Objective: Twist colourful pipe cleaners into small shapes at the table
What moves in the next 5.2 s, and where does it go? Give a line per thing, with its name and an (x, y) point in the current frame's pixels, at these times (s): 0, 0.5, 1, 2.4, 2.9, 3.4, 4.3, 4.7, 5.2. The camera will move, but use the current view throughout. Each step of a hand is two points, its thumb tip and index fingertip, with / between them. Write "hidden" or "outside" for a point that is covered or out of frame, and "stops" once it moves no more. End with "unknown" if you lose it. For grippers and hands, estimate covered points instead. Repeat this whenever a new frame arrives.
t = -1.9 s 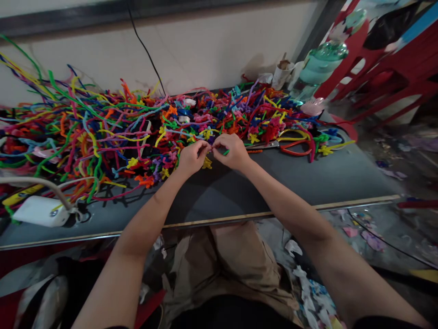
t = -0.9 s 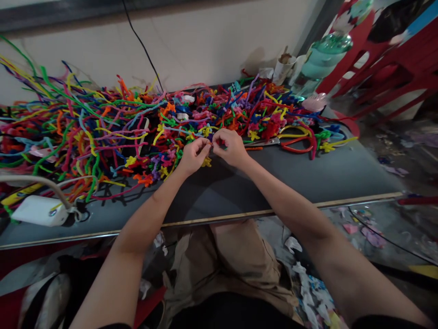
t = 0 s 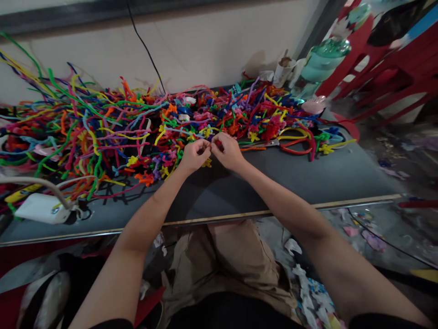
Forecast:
orange pipe cleaner: (212, 145) (213, 144) (211, 145) (215, 146) (216, 146) (215, 149) (210, 142) (217, 137) (212, 141)
left hand: (210, 151)/(210, 152) (210, 147)/(209, 141) (209, 144)/(210, 149) (210, 146)/(213, 150) (208, 151)/(213, 146) (207, 153)/(213, 151) (203, 135)/(202, 139) (195, 133)/(199, 135) (207, 143)/(210, 141)
right hand: (211, 146)/(211, 148) (214, 145)/(210, 146) (213, 148)/(209, 148) (214, 147)/(215, 151) (214, 147)/(215, 150) (212, 151)/(213, 154) (211, 142)/(208, 145) (224, 137)/(220, 138) (213, 145)/(209, 145)

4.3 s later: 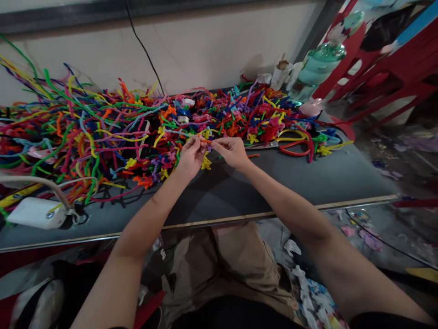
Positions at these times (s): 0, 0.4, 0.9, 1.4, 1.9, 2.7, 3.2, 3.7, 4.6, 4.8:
left hand: (203, 137)/(201, 141) (194, 134)/(198, 137) (206, 144)/(209, 143) (209, 147)/(212, 146) (211, 147)/(211, 149) (208, 149)/(209, 145) (209, 152)/(213, 146) (203, 150)/(209, 144) (201, 152)/(208, 150) (202, 152)/(207, 149)
right hand: (210, 144)/(207, 147) (223, 138)/(219, 140) (212, 146)/(208, 147) (215, 145)/(212, 145) (217, 139)/(214, 142) (210, 151)/(206, 151) (212, 146)/(213, 152) (210, 150)/(213, 156) (216, 151)/(218, 160) (217, 146)/(222, 159)

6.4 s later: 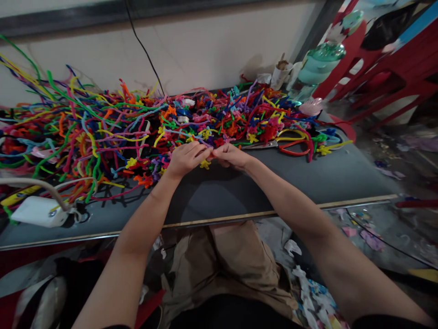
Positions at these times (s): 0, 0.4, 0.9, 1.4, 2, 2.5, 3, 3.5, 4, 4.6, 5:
orange pipe cleaner: (211, 154) (210, 156) (211, 157) (211, 157) (209, 151) (211, 151) (212, 148) (210, 150) (208, 149) (210, 147) (205, 146)
left hand: (204, 155)/(212, 151) (203, 154)/(209, 150) (203, 155)/(209, 154) (204, 156)/(211, 154) (207, 148)/(206, 156) (209, 152)/(207, 154) (208, 151)/(210, 150) (206, 148)/(204, 154) (209, 147)/(205, 151) (210, 146)/(210, 148) (202, 142)/(203, 147)
right hand: (211, 155)/(213, 163) (212, 157)/(213, 163) (211, 160)/(211, 162) (211, 159)/(211, 161) (213, 153)/(209, 154) (210, 153)/(210, 155) (212, 152)/(212, 155) (212, 153)/(209, 154) (208, 150)/(209, 155) (211, 150)/(211, 154) (209, 151)/(208, 156)

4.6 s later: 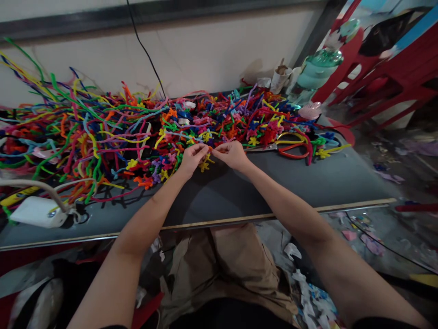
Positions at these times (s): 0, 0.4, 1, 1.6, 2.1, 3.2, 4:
orange pipe cleaner: (210, 149) (205, 148) (209, 144) (211, 147) (211, 145) (212, 158) (213, 153)
left hand: (211, 148)/(211, 151) (203, 145)/(203, 149) (206, 141)/(204, 147) (211, 149)/(209, 149) (209, 147)/(208, 148) (207, 157)/(211, 158) (209, 155)/(211, 152)
right hand: (211, 152)/(211, 156) (209, 153)/(208, 158) (218, 144)/(214, 139) (213, 148)/(209, 149) (212, 148)/(212, 155) (213, 158)/(213, 160) (214, 153)/(213, 155)

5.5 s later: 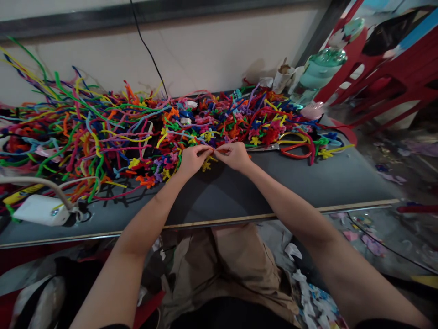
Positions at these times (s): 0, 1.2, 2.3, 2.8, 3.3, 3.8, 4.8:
left hand: (212, 151)/(213, 151) (210, 147)/(209, 148) (216, 156)/(211, 163) (215, 152)/(211, 158) (211, 148)/(213, 148) (210, 157)/(212, 156) (210, 150)/(207, 156)

